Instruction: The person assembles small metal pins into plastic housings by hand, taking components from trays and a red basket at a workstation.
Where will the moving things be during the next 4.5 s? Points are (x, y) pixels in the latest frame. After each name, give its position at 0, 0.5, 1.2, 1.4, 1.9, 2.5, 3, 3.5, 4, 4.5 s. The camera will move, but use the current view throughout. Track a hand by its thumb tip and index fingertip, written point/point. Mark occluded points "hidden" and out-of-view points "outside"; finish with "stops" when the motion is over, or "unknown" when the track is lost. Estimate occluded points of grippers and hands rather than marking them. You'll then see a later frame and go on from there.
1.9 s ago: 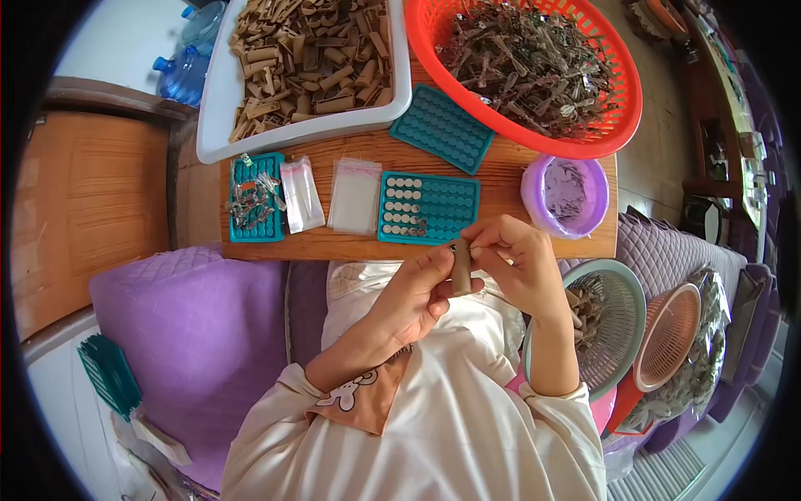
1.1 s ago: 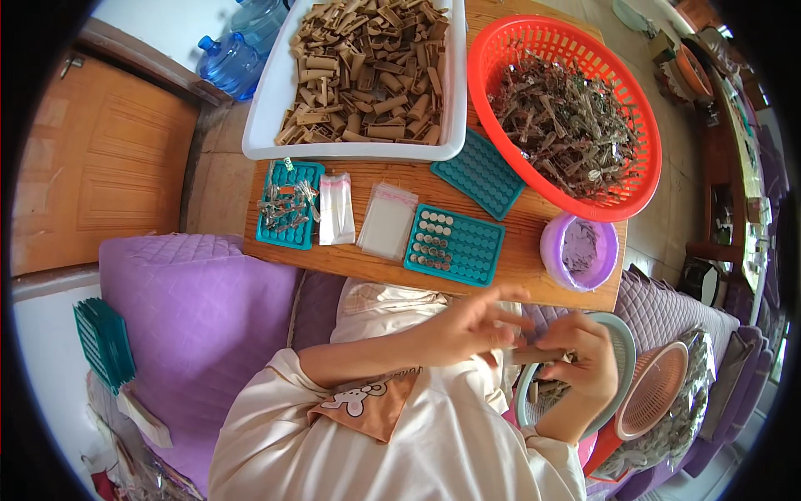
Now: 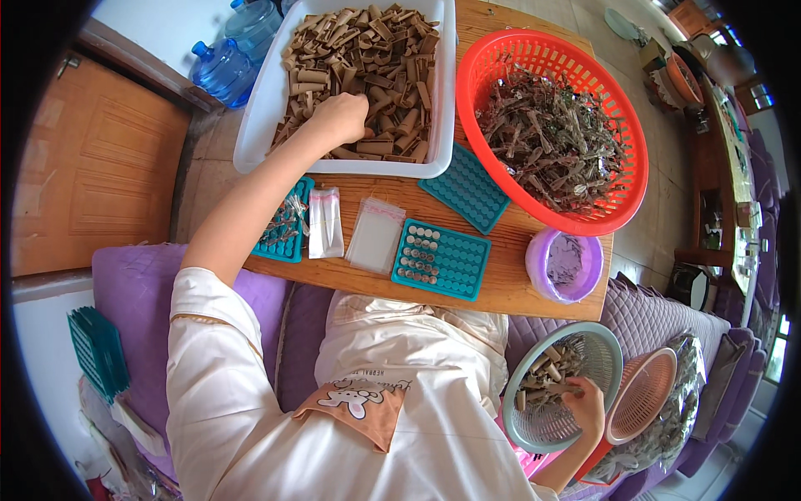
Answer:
tan plastic housing half: hidden hidden (398, 203) (420, 220) (402, 237) (396, 251) (385, 254) (382, 255) (385, 260) (391, 262)
metal wire component with clear strip: hidden hidden (628, 115) (629, 123) (635, 126) (632, 131) (644, 125) (575, 126) (514, 132) (648, 45)
left hand: (367, 135)/(352, 115) (363, 92)/(352, 79) (388, 196)/(419, 204) (412, 210)/(440, 222) (391, 225)/(420, 237) (389, 231)/(416, 243) (377, 234)/(403, 245) (375, 235)/(399, 245) (379, 241)/(403, 252) (386, 243)/(408, 254)
right hand: (565, 398)/(572, 382) (581, 182)/(580, 168) (675, 107)/(667, 101) (636, 118)/(634, 115) (642, 127)/(642, 125) (655, 136)/(652, 128) (637, 121)/(631, 114) (623, 125)/(622, 92) (525, 138)/(520, 126) (635, 53)/(639, 42)

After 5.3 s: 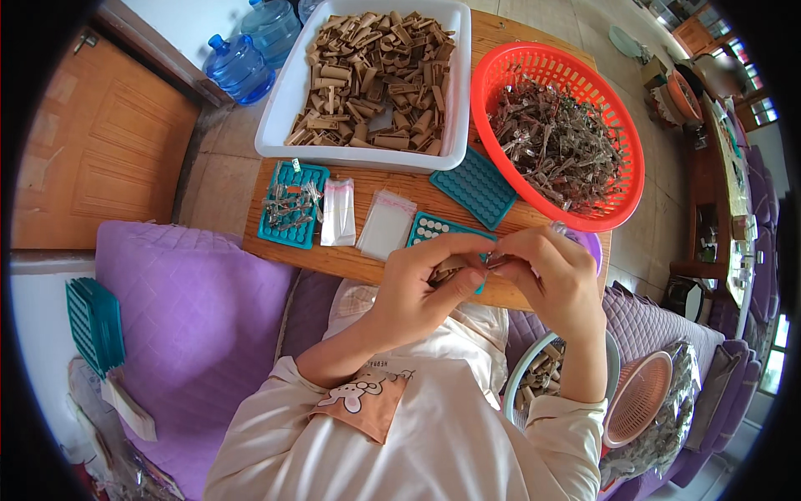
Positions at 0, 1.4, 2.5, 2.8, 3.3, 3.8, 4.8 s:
tan plastic housing half: (446, 272) (446, 269) (423, 247) (428, 248) (383, 264) (405, 277) (409, 294)
metal wire component with clear strip: (488, 259) (456, 278) (425, 249) (429, 252) (384, 267) (404, 281) hidden
left hand: (482, 274)/(483, 238) (446, 292)/(458, 244) (418, 246)/(419, 219) (433, 258)/(430, 231) (382, 258)/(388, 239) (401, 270)/(410, 252) (407, 282)/(418, 273)
right hand: (504, 268)/(509, 249) (463, 293)/(472, 283) (447, 271)/(468, 209) (426, 259)/(433, 218) (453, 226)/(453, 212) (460, 232)/(455, 218) (424, 300)/(419, 273)

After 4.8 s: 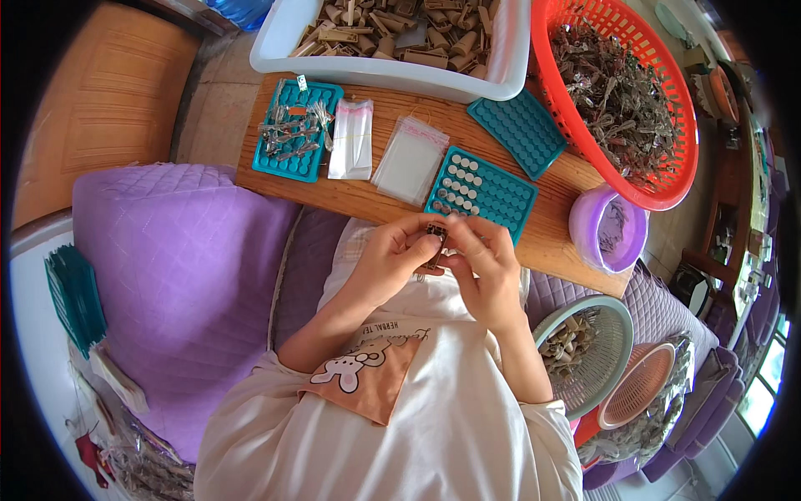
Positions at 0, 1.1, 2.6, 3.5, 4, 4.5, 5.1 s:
tan plastic housing half: (434, 245) (441, 255) (445, 259) (447, 248) (432, 210) (439, 204) (466, 221)
metal wire component with clear strip: hidden hidden hidden (447, 247) (433, 226) (444, 210) (462, 173)
tan plastic housing cover half: hidden hidden hidden hidden (507, 4) (492, 203) (483, 222)
left hand: (433, 232)/(446, 221) (444, 260)/(454, 244) (444, 268)/(455, 250) (451, 257)/(462, 238) (419, 195)/(437, 174) (433, 223)/(443, 163) (476, 252)/(473, 190)
right hand: (451, 255)/(451, 223) (454, 260)/(459, 257) (460, 266)/(465, 263) (469, 40)/(458, 38) (502, 18)/(484, 5) (481, 240)/(492, 206) (465, 244)/(486, 223)

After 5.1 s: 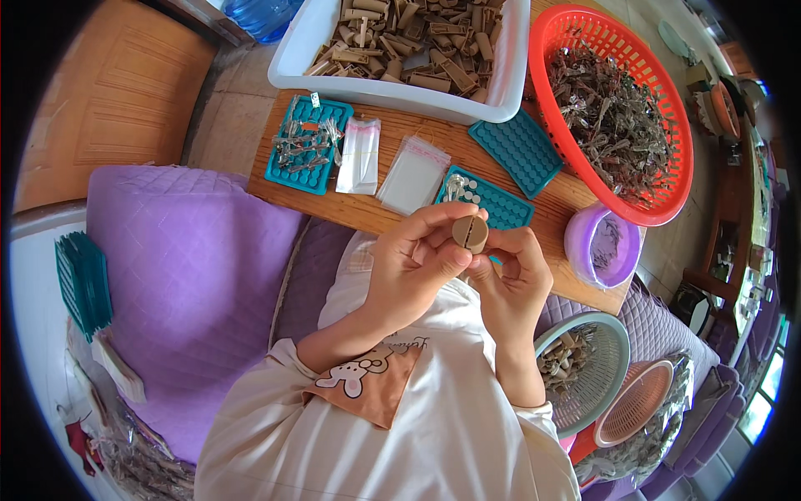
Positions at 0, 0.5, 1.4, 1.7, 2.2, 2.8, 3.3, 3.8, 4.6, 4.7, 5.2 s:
tan plastic housing half: (462, 233) (470, 262) (474, 272) (500, 303) (499, 270) (500, 260) (506, 262) (514, 267) (510, 274) stops
metal wire component with clear strip: (458, 188) (492, 233) (504, 220) (508, 237) (510, 234) (498, 319) (502, 324) (495, 326) (480, 324) (482, 322) (474, 323)
tan plastic housing cover half: (478, 234) (473, 252) (480, 271) (503, 301) (504, 268) (505, 260) (511, 262) (519, 267) (513, 274) stops
small metal pin: hidden hidden hidden hidden hidden (617, 254) (608, 255) (560, 258) (525, 259) hidden hidden
left hand: (469, 260)/(469, 204) (478, 274)/(492, 247) (487, 303)/(495, 253) (509, 332)/(519, 280) (498, 286)/(512, 252) (483, 237)/(516, 239) (492, 237)/(523, 248) (497, 239)/(532, 257) (508, 257)/(523, 258) stops
right hand: (461, 256)/(482, 236) (441, 274)/(453, 257) (582, 244)/(586, 234) (598, 225)/(602, 222) (595, 231)/(599, 233) (622, 253)/(622, 241) (620, 253)/(617, 250) (577, 248)/(576, 249) (527, 262)/(526, 261) stops

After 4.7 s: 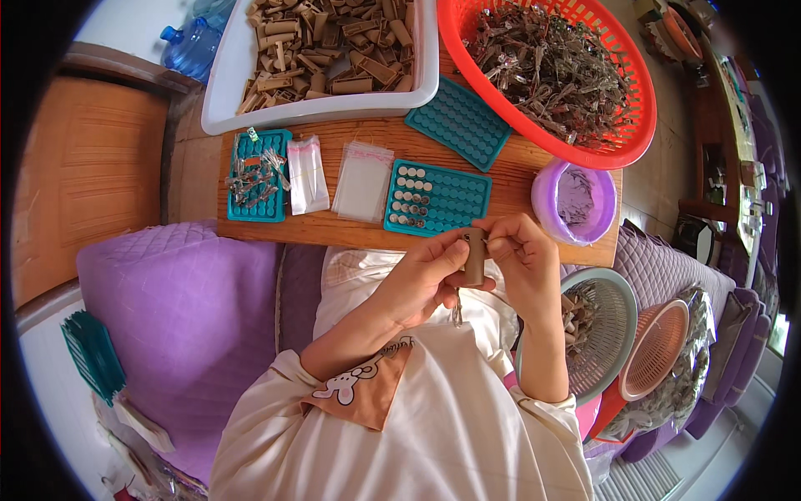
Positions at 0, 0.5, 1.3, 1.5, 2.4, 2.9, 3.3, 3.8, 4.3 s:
tan plastic housing half: (472, 257) (471, 259) (495, 282) (540, 261) hidden hidden hidden hidden hidden
metal wire component with clear strip: (457, 309) (448, 312) (482, 241) (530, 234) hidden hidden hidden hidden hidden
tan plastic housing cover half: (476, 257) (474, 259) (500, 282) (544, 261) hidden hidden hidden hidden hidden
tan plastic housing half: hidden hidden hidden hidden hidden (339, 42) (411, 183) (412, 214) (412, 222)
metal wire component with clear strip: hidden hidden hidden hidden hidden hidden (516, 36) (618, 57) (616, 84)
left hand: (466, 242)/(485, 235) (467, 242)/(487, 238) (476, 301)/(486, 315) (426, 256)/(441, 267) (355, 28)/(357, 17) (360, 41)/(362, 36) (404, 170)/(408, 128) (416, 236)/(427, 193) (416, 242)/(426, 204)
right hand: (490, 238)/(490, 238) (489, 236)/(490, 238) (534, 274)/(468, 267) (564, 277)/(526, 258) (617, 224)/(617, 200) (552, 85)/(548, 67) (533, 30)/(529, 22) (639, 40)/(624, 45) (631, 62)/(619, 64)

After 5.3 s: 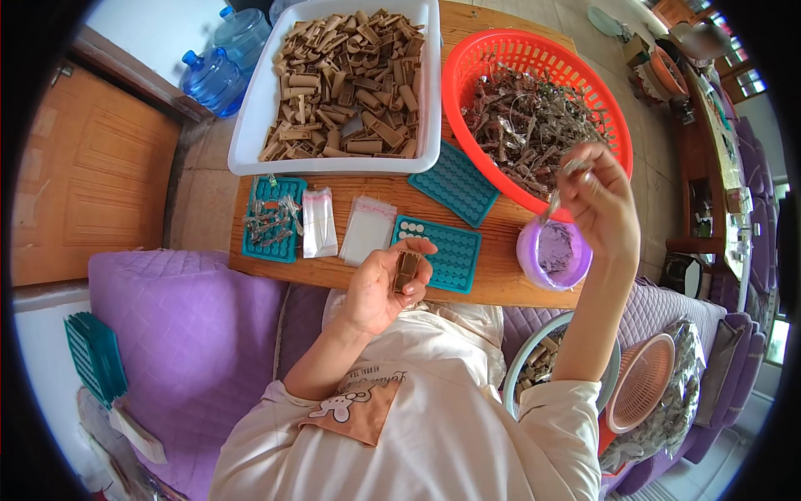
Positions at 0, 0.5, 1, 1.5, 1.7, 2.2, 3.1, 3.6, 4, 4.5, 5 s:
tan plastic housing half: (405, 272) (425, 276) (430, 278) (420, 262) (420, 261) (418, 256) (385, 266) (394, 274) (385, 278) (401, 287) (381, 288)
metal wire component with clear strip: (561, 190) (439, 277) (438, 285) (423, 265) (422, 263) (419, 257) (386, 269) (387, 275) (387, 281) (385, 285) (383, 288)
left hand: (396, 256)/(427, 249) (432, 298)/(428, 245) (431, 302)/(437, 250) (406, 258)/(421, 229) (404, 257)/(413, 226) (403, 250)/(413, 228) (381, 261)/(384, 238) (395, 272)/(400, 250) (384, 269)/(394, 256) (399, 284)/(408, 266) (381, 281)/(393, 270)
right hand: (582, 166)/(572, 154) (452, 286)/(457, 282) (448, 294)/(447, 285) (441, 287)/(435, 268) (441, 285)/(446, 259) (441, 286)/(444, 237) (434, 242)/(433, 221) (411, 272)/(407, 259) (432, 253)/(433, 234) (416, 282)/(422, 268) (431, 263)/(432, 244)

